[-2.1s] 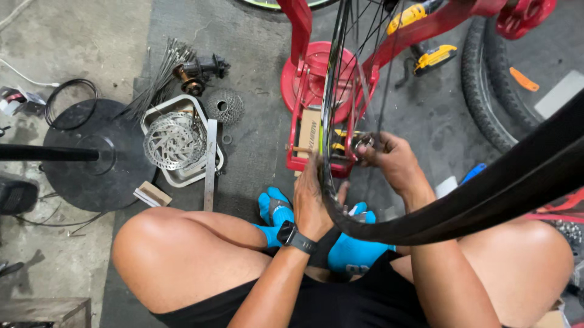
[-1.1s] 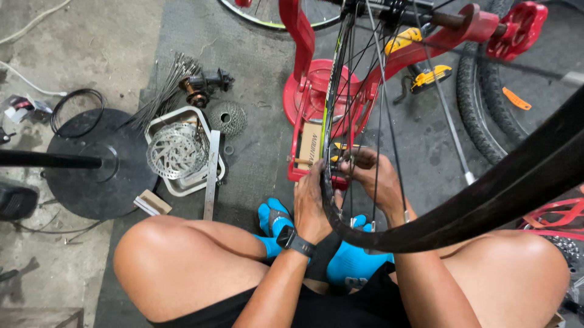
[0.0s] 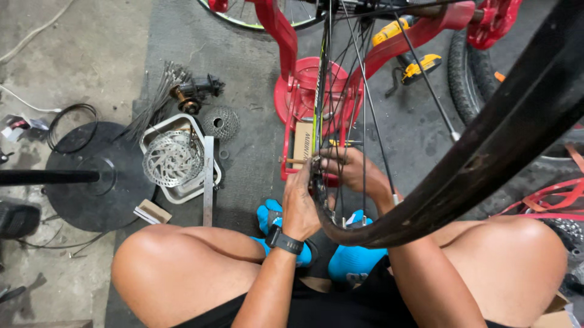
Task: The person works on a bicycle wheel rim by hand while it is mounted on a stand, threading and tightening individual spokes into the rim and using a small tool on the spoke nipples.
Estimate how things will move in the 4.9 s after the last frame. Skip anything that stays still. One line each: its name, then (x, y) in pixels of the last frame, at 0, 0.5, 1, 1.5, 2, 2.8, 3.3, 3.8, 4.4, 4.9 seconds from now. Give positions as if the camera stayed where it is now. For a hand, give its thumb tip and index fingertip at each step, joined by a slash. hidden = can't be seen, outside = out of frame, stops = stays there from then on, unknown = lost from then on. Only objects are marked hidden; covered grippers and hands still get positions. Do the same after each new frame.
black and green spoked bicycle wheel: (380, 108) (378, 109) (378, 107) (390, 114) (311, 60) (333, 63) (382, 115) (375, 109) stops
small round metal spoke wrench: (318, 160) (318, 160) (321, 160) (324, 161) hidden hidden (329, 164) (351, 157) (338, 162) (319, 160)
left hand: (328, 197)/(308, 157) (326, 188)/(317, 167) (327, 189)/(316, 164) (313, 175)/(322, 180) (308, 189)/(304, 181) (311, 201)/(300, 176) (338, 205)/(315, 178) (336, 195)/(309, 162) (334, 196)/(305, 161) (330, 193)/(310, 167)
right hand: (323, 163)/(316, 158) (322, 160)/(319, 154) (323, 161)/(321, 154) (328, 161)/(321, 152) (311, 172)/(305, 164) (310, 166)/(306, 152) (327, 176)/(324, 168) (351, 161)/(347, 151) (338, 168)/(337, 156) (318, 170)/(317, 156)

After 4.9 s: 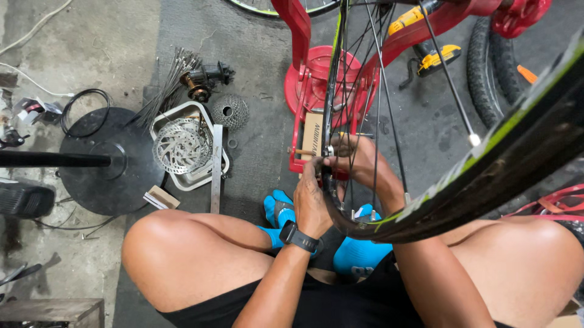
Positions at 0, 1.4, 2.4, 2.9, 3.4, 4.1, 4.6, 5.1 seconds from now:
small round metal spoke wrench: (329, 151) (326, 164) (352, 140) (334, 159) (334, 162) (328, 158) stops
left hand: (340, 185)/(321, 158) (337, 191)/(316, 155) (342, 184)/(323, 158) (338, 184)/(322, 161) (338, 184)/(321, 162) (337, 187)/(315, 160) (339, 191)/(307, 152) (337, 191)/(327, 169)
right hand: (328, 161)/(327, 147) (330, 170)/(324, 163) (349, 144)/(354, 123) (334, 159)/(334, 154) (338, 171)/(337, 157) (326, 170)/(330, 154) (330, 168)/(325, 157) (326, 166)/(338, 170)

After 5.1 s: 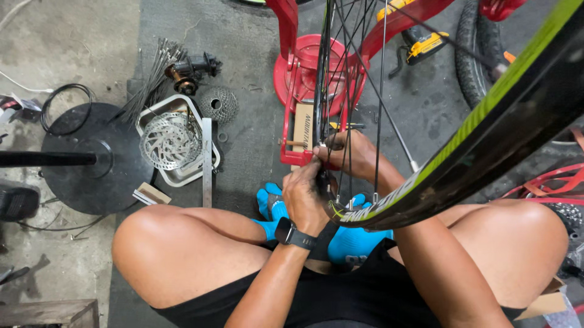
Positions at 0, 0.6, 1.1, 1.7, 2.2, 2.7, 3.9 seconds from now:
small round metal spoke wrench: (322, 148) (320, 147) (318, 149) (332, 133) (325, 141) (320, 144) (321, 147)
left hand: (331, 177)/(320, 155) (328, 177)/(313, 150) (326, 180)/(313, 149) (331, 173)/(298, 139) (327, 168)/(307, 146) (329, 173)/(307, 150) (326, 178)/(316, 153)
right hand: (318, 153)/(331, 157) (328, 147)/(327, 144) (327, 150)/(316, 145) (333, 134)/(336, 130) (326, 149)/(325, 136) (321, 154)/(319, 142) (331, 145)/(329, 143)

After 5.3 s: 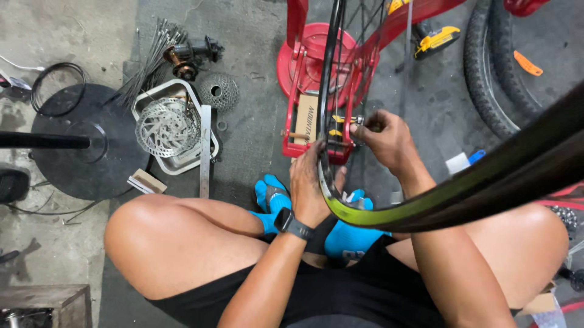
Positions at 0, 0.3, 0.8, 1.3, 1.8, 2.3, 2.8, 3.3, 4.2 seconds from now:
small round metal spoke wrench: (357, 123) (342, 137) (331, 138) (327, 141) (327, 140) (325, 143) (328, 143) (324, 143) (331, 133)
left hand: (342, 171)/(320, 141) (336, 167)/(318, 142) (336, 166)/(318, 144) (334, 171)/(326, 146) (333, 169)/(315, 146) (332, 176)/(323, 149) (333, 175)/(325, 148) (330, 175)/(319, 150) (342, 177)/(313, 137)
right hand: (353, 127)/(366, 131) (339, 146)/(339, 132) (331, 150)/(324, 135) (330, 146)/(319, 136) (330, 146)/(324, 137) (325, 151)/(325, 150) (337, 146)/(331, 141) (337, 140)/(330, 135) (327, 138)/(329, 123)

